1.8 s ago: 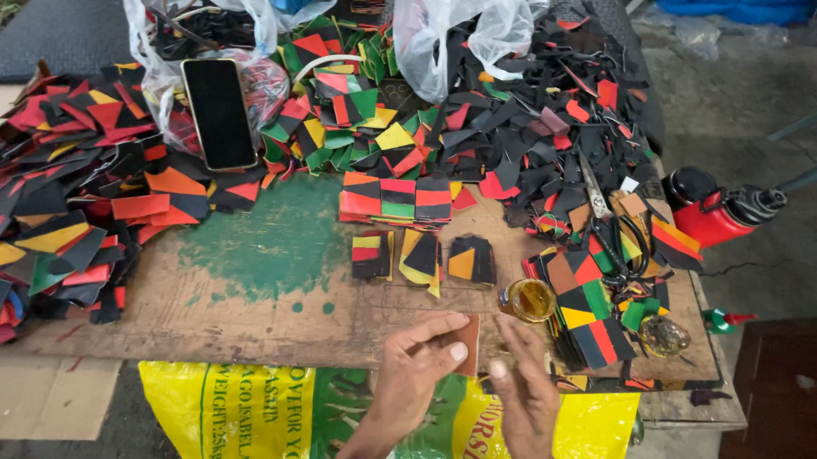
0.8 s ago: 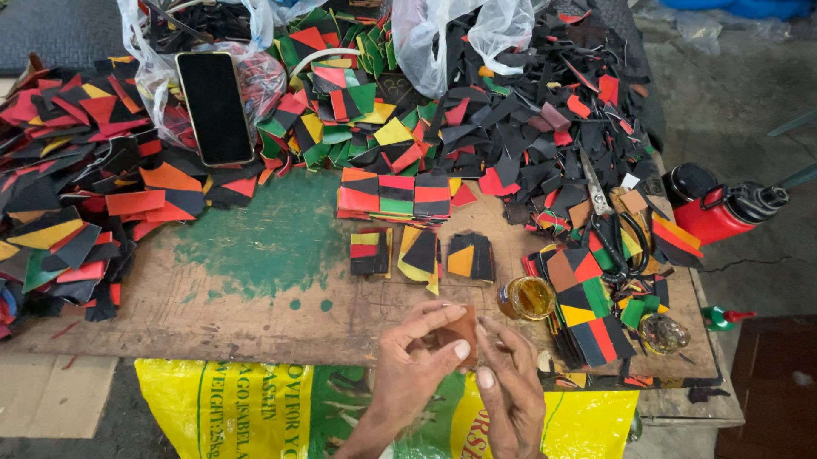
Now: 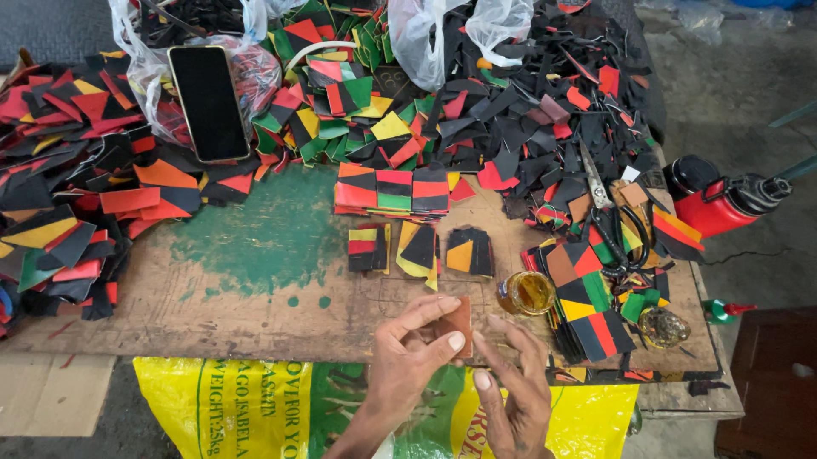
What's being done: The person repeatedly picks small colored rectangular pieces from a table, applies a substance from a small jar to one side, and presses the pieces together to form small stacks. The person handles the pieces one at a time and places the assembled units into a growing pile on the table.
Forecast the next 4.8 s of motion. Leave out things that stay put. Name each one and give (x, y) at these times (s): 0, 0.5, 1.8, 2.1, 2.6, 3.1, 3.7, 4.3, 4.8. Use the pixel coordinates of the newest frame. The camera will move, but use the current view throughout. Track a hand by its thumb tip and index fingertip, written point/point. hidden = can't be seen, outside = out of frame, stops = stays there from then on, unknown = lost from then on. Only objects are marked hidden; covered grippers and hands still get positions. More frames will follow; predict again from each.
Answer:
brown rectangular piece: (456, 328) (454, 324) (461, 339) (449, 332) (373, 248) stops
red, black and orange piece: (356, 186) (356, 186) (356, 186) (356, 186) (356, 186) (356, 186) (356, 186) (367, 190) (423, 320)
left hand: (458, 339)/(458, 305) (456, 336)/(455, 303) (464, 353)/(464, 319) (452, 345)/(452, 311) (373, 251)/(371, 229) (380, 260)/(381, 240) (366, 204)/(360, 154) (364, 195)/(358, 155) (409, 346)/(415, 325)
right hand: (480, 371)/(480, 336) (490, 384)/(484, 357) (492, 353)/(484, 309) (474, 383)/(468, 336) (569, 336)/(546, 314) (571, 332)/(544, 313) (555, 327)/(546, 307) (554, 326)/(544, 306) (550, 333)/(559, 303)

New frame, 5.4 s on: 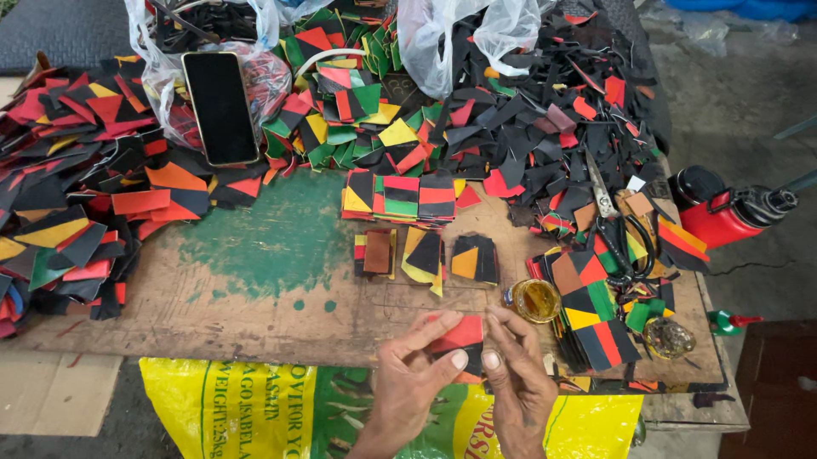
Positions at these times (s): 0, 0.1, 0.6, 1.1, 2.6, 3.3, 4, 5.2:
red, black and orange piece: (460, 346) (460, 346) (456, 345) (447, 337) (306, 264) (325, 247) stops
red, black and green striped piece with red, white and yellow back: (401, 195) (401, 195) (401, 195) (401, 195) (401, 195) (401, 195) (401, 195) (453, 318)
left hand: (463, 358)/(461, 318) (466, 358)/(464, 316) (461, 353)/(460, 313) (454, 348)/(449, 307) (318, 268)/(305, 244) (331, 253)/(326, 229) (399, 208)/(395, 165) (438, 328)/(450, 303)
right hand: (487, 353)/(491, 320) (489, 356)/(490, 321) (486, 361)/(485, 323) (476, 375)/(478, 344) (559, 337)/(550, 313) (571, 325)/(546, 313) (571, 328)/(550, 311) (498, 346)/(509, 310)

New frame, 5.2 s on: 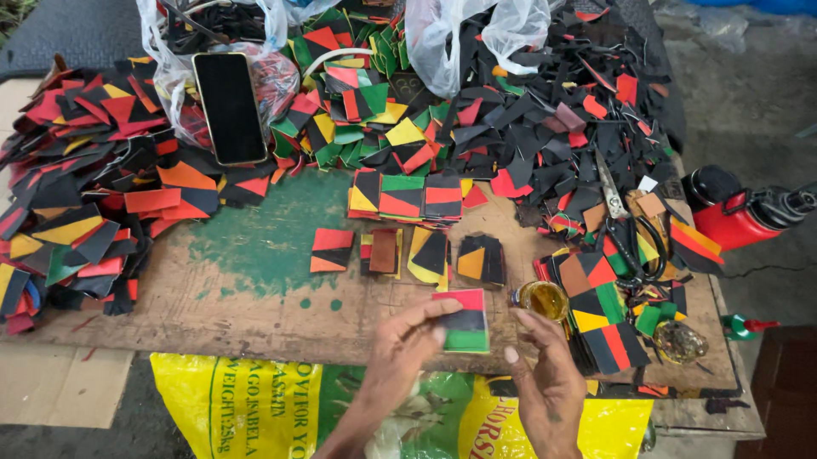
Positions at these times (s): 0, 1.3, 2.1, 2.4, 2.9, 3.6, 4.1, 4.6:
red, black and green striped piece with red, white and yellow back: (461, 321) (472, 350) (465, 341) (465, 342) (457, 333) (458, 330) (452, 327) (456, 333)
left hand: (446, 331)/(459, 306) (481, 363)/(477, 326) (474, 352)/(470, 314) (474, 353)/(472, 316) (463, 345)/(459, 306) (468, 343)/(461, 303) (460, 341)/(452, 301) (466, 346)/(460, 309)
right hand: (506, 351)/(519, 315) (502, 361)/(500, 324) (495, 376)/(494, 342) (491, 375)/(496, 336) (526, 381)/(523, 353) (487, 391)/(484, 341) (492, 389)/(490, 356) (487, 385)/(486, 339)

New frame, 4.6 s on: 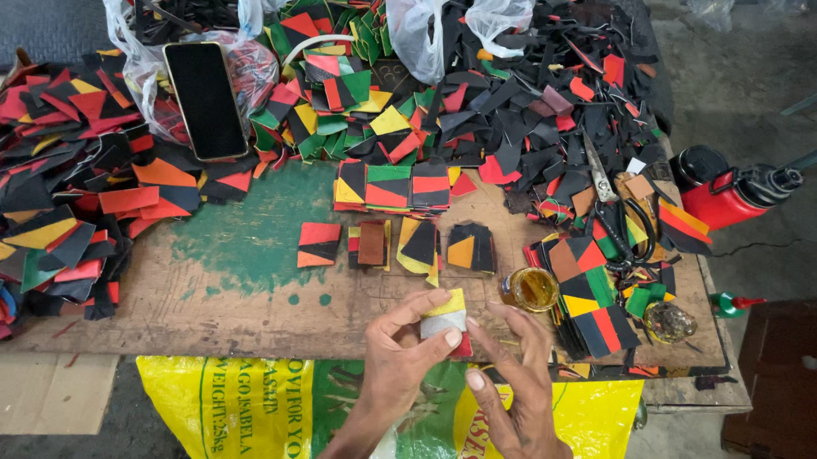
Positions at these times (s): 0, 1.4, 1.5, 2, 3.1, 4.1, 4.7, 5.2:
red, black and green striped piece with red, white and yellow back: (444, 324) (435, 311) (434, 313) (447, 325) (453, 330) (460, 330) stops
left hand: (454, 336)/(447, 299) (440, 325)/(429, 290) (437, 321)/(429, 289) (444, 329)/(435, 309) (456, 342)/(460, 313) (466, 346)/(465, 306) stops
right hand: (476, 375)/(474, 329) (505, 356)/(504, 329) (530, 339)/(526, 313) (563, 329)/(553, 307) (574, 327)/(537, 296) (485, 354)/(496, 309) (484, 359)/(485, 317) (486, 357)/(488, 312)

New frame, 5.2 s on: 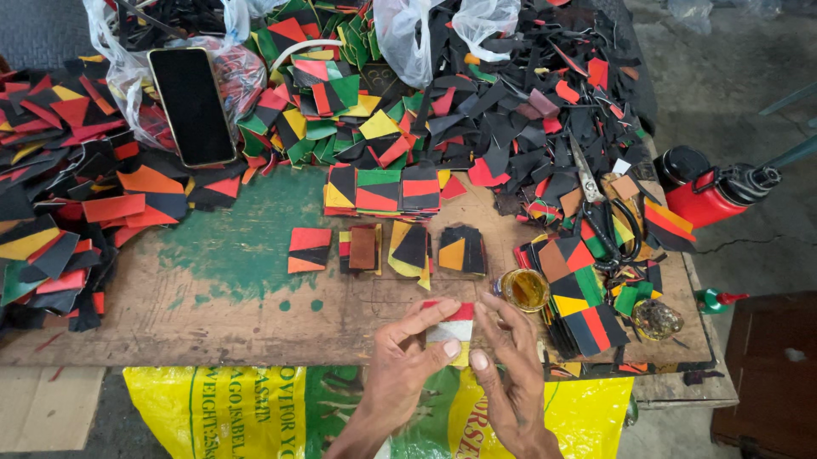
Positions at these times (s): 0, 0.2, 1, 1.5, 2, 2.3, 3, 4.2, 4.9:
red, black and green striped piece with red, white and yellow back: (448, 333) (443, 327) (452, 336) (442, 324) (444, 328) (448, 331) (409, 314) (321, 247) (308, 249)
left hand: (457, 349)/(457, 308) (452, 343)/(450, 302) (460, 353)/(460, 311) (451, 339)/(445, 297) (456, 343)/(451, 302) (460, 349)/(456, 307) (426, 324)/(413, 286) (318, 256)/(318, 233) (341, 203)/(333, 166)
right hand: (474, 355)/(475, 311) (479, 365)/(474, 330) (486, 349)/(484, 309) (471, 374)/(471, 339) (487, 366)/(479, 311) (483, 355)/(478, 301) (453, 385)/(448, 340) (568, 322)/(541, 287) (571, 321)/(539, 303)

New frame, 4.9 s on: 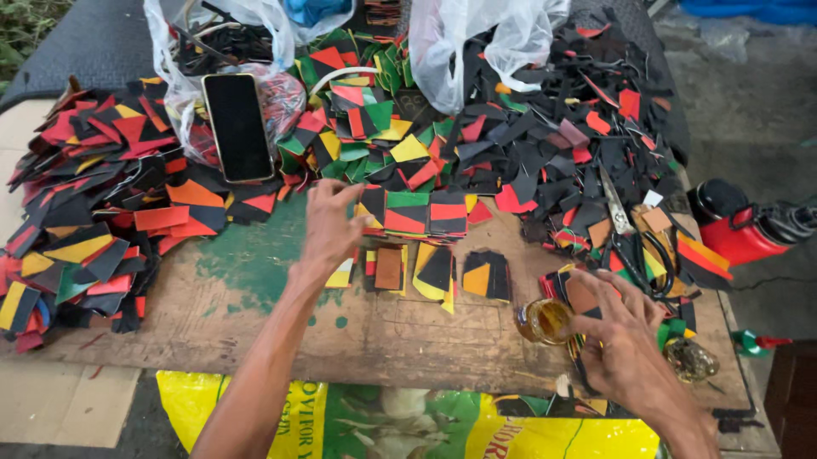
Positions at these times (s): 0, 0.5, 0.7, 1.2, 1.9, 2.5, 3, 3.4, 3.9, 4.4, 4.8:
black piece with yellow triangle: (370, 208) (370, 208) (376, 203) (352, 210) (407, 349) (441, 377) (445, 386) (437, 365) (374, 208) (378, 210) hidden
left hand: (368, 221)/(362, 185) (375, 219)/(375, 182) (375, 218)/(377, 183) (353, 211)/(342, 192) (414, 352)/(418, 329) (447, 384)/(448, 355) (453, 390)/(458, 363) (442, 374)/(439, 338) (358, 209)/(377, 193) (364, 221)/(383, 204) (426, 210)/(428, 175)
right hand: (598, 351)/(564, 330) (586, 351)/(556, 329) (582, 353)/(554, 328) (569, 353)/(555, 327) (561, 347)/(556, 328) (561, 346)/(554, 327) (564, 344)/(558, 325) (565, 342)/(561, 323) (568, 342)/(561, 323) (572, 346)/(561, 324) (568, 352)/(560, 327)

